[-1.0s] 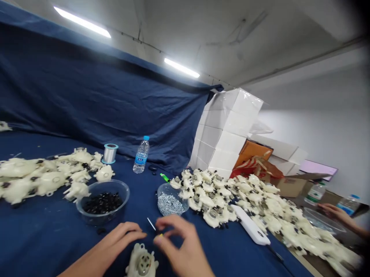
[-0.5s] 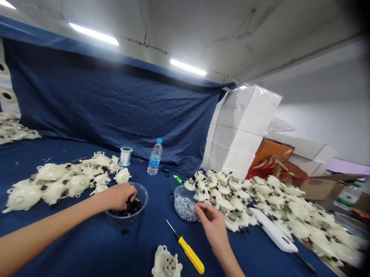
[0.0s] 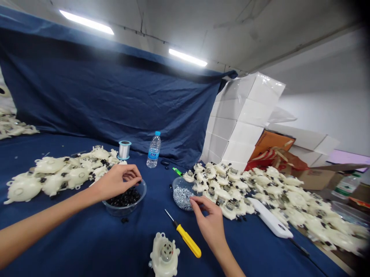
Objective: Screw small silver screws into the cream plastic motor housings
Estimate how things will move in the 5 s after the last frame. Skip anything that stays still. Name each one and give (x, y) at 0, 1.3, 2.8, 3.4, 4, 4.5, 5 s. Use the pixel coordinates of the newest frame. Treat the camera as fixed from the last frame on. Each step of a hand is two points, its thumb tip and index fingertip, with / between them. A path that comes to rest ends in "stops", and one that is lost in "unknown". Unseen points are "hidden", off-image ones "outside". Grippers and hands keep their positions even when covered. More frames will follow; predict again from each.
small black plastic piece: (139, 182) (175, 245) (177, 253) (177, 252) (178, 251) stops
left hand: (144, 180)/(140, 181) outside/(176, 256) outside/(176, 257) outside/(176, 256) outside/(176, 257) outside/(178, 253) outside/(176, 252)
right hand: (191, 200)/(188, 199) (176, 250)/(173, 252) (180, 193)/(183, 192) (178, 190)/(181, 191) (177, 191)/(179, 192) (183, 190)/(180, 191) unknown

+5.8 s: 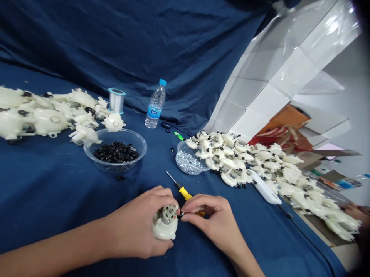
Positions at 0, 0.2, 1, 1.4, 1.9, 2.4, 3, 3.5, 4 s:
yellow-handled screwdriver: (185, 193) (185, 193) (185, 193) (185, 193) (187, 195) (225, 175) (206, 186) stops
left hand: (167, 244)/(176, 221) (167, 242)/(175, 222) (165, 241)/(174, 222) (166, 243)/(177, 223) (165, 242)/(178, 219) (163, 242)/(178, 221) (165, 241)/(177, 222) (165, 241)/(181, 219) (178, 244)/(178, 220)
right hand: (179, 219)/(182, 213) (178, 219)/(182, 214) (176, 221)/(182, 214) (175, 225)/(182, 211) (188, 201)/(185, 193) (241, 162)/(236, 156) (217, 170)/(213, 167) stops

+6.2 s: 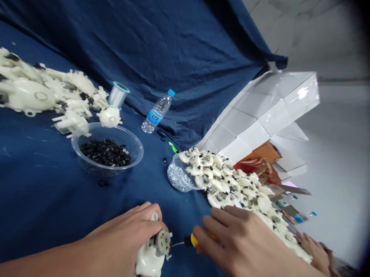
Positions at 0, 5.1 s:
yellow-handled screwdriver: (198, 239) outside
left hand: (146, 269)/(166, 245) outside/(199, 262)
right hand: (202, 236)/(213, 247) (261, 271)/outside

